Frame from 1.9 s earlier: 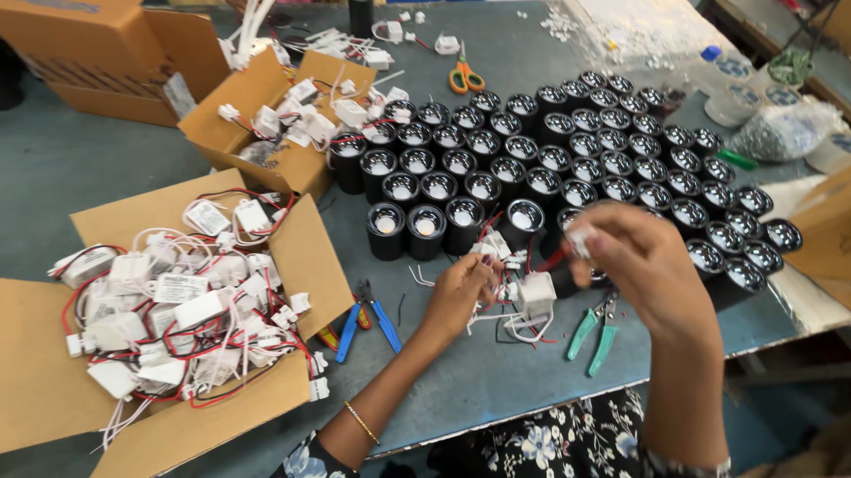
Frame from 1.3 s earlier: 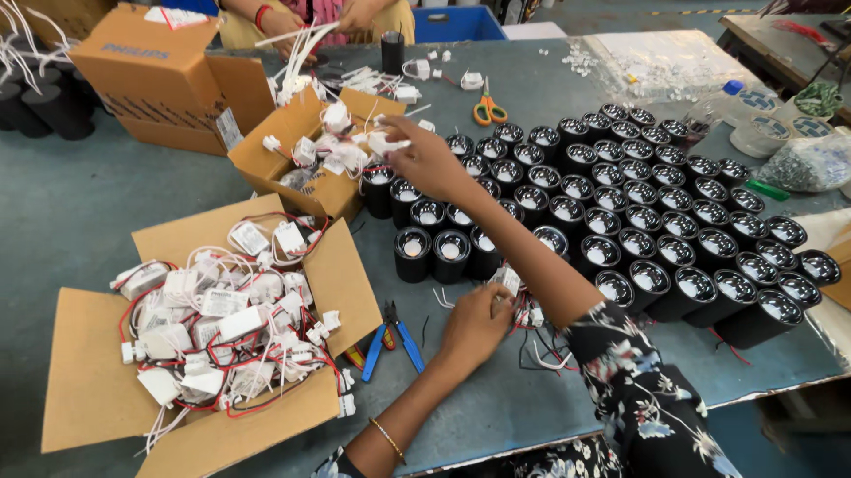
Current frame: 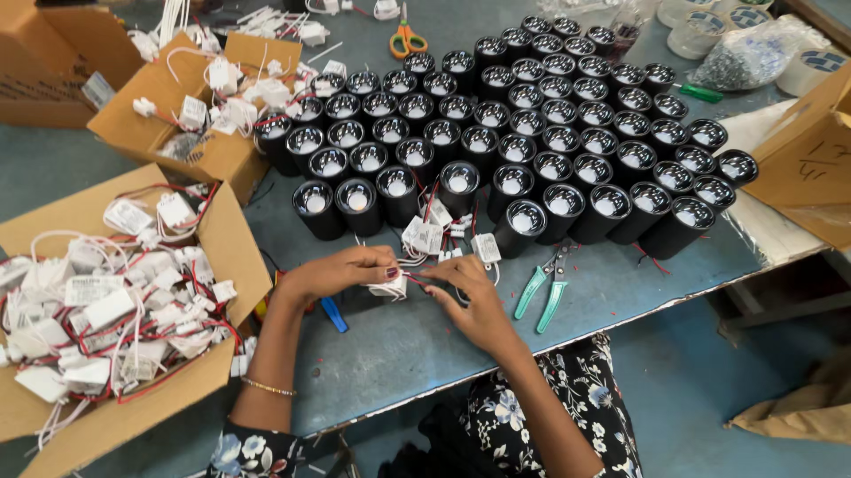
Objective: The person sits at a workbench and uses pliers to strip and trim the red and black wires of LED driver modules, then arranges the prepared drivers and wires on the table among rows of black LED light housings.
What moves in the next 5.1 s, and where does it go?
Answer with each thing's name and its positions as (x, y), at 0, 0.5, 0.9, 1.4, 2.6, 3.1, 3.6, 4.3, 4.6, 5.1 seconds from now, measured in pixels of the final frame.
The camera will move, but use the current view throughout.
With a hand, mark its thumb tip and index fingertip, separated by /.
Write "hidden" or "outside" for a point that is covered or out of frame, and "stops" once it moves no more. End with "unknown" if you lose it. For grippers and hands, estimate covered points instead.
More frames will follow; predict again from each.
white LED driver with red, black and white wires: (387, 283) (386, 292) (398, 288) (399, 299) (405, 288) (409, 287) (425, 287) (436, 286) (440, 279) (439, 279)
small white wire connector: hidden hidden hidden hidden (446, 266) (458, 257) (465, 263) (467, 268) (479, 265) (481, 268)
left hand: (393, 278)/(391, 287) (397, 274)/(401, 287) (418, 298)/(430, 286) (431, 281)/(433, 282) (424, 261)/(426, 264) (426, 254)/(430, 255) (435, 262)/(441, 255) (443, 263)/(449, 263) (440, 256)/(446, 254) (441, 254)/(447, 248)
right hand: (432, 294)/(428, 277) (441, 281)/(439, 280) (435, 292)/(435, 288) (447, 277)/(449, 281) (442, 279)/(447, 256) (464, 275)/(459, 264) (461, 275)/(468, 249) (465, 273)/(463, 260) (478, 266)/(474, 257) (475, 271)/(474, 258)

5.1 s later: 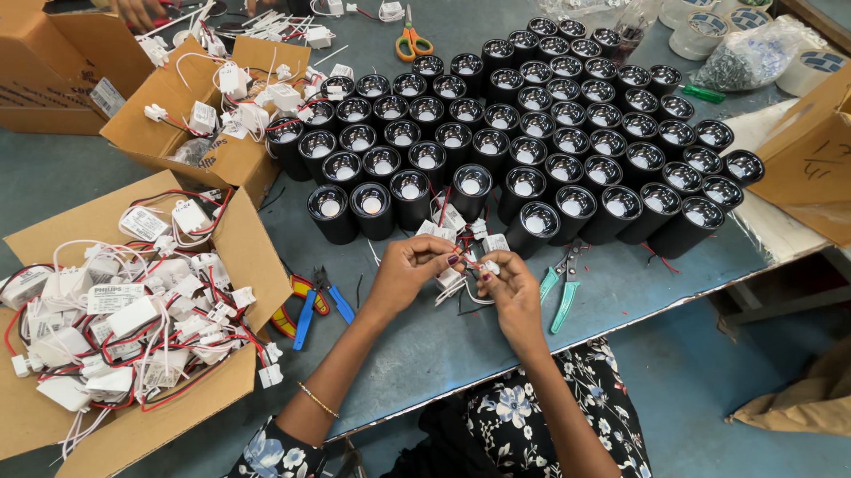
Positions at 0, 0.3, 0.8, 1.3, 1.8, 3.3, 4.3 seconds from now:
white LED driver with red, black and white wires: (449, 280) (444, 276) (430, 282) (429, 282) (428, 283) hidden hidden
small white wire connector: (489, 268) (501, 262) (487, 265) (482, 270) (480, 274) (470, 287) (474, 281)
left hand: (450, 255)/(456, 249) (443, 252)/(443, 243) (454, 275)/(458, 273) (451, 272)/(455, 271) (455, 277)/(455, 273) (450, 289)/(449, 284) (462, 283)/(458, 286)
right hand: (483, 272)/(483, 259) (497, 265)/(500, 252) (488, 273)/(486, 256) (486, 279)/(481, 260) (482, 282)/(477, 265) (473, 288)/(465, 281) (481, 284)/(467, 276)

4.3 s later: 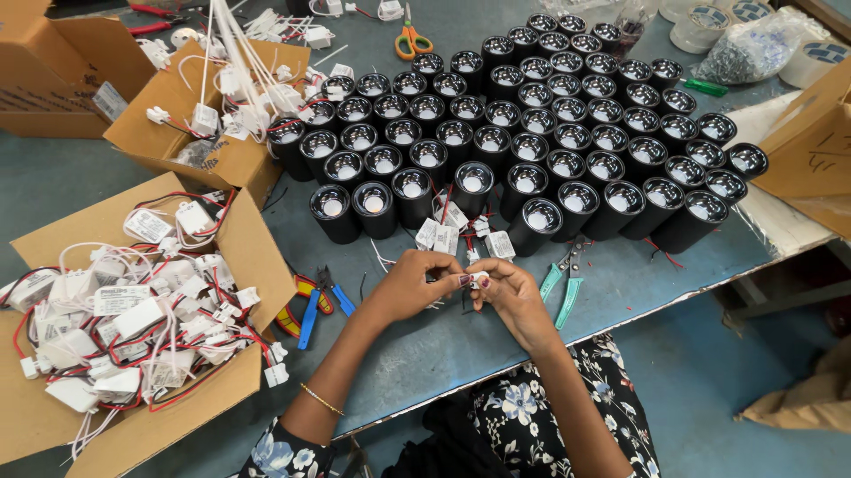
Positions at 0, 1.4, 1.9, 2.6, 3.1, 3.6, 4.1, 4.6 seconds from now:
white LED driver with red, black and white wires: hidden hidden (444, 254) (430, 275) (425, 280) (429, 289) (435, 288) (437, 278)
small white wire connector: (477, 279) hidden hidden hidden (475, 260) (504, 254) (493, 261) (486, 260)
left hand: (465, 281)/(461, 283) (425, 222)/(424, 229) (437, 225)/(444, 216) (444, 233)/(451, 229) (445, 232)/(450, 230) (456, 254)/(463, 247) (459, 253)/(468, 250) (452, 241)/(461, 237)
right hand: (484, 282)/(470, 273) (464, 222)/(461, 201) (449, 271)/(456, 242) (490, 258)/(486, 246) (468, 265)/(471, 251) (500, 261)/(499, 246) (488, 262)/(483, 257) (487, 264)/(484, 251)

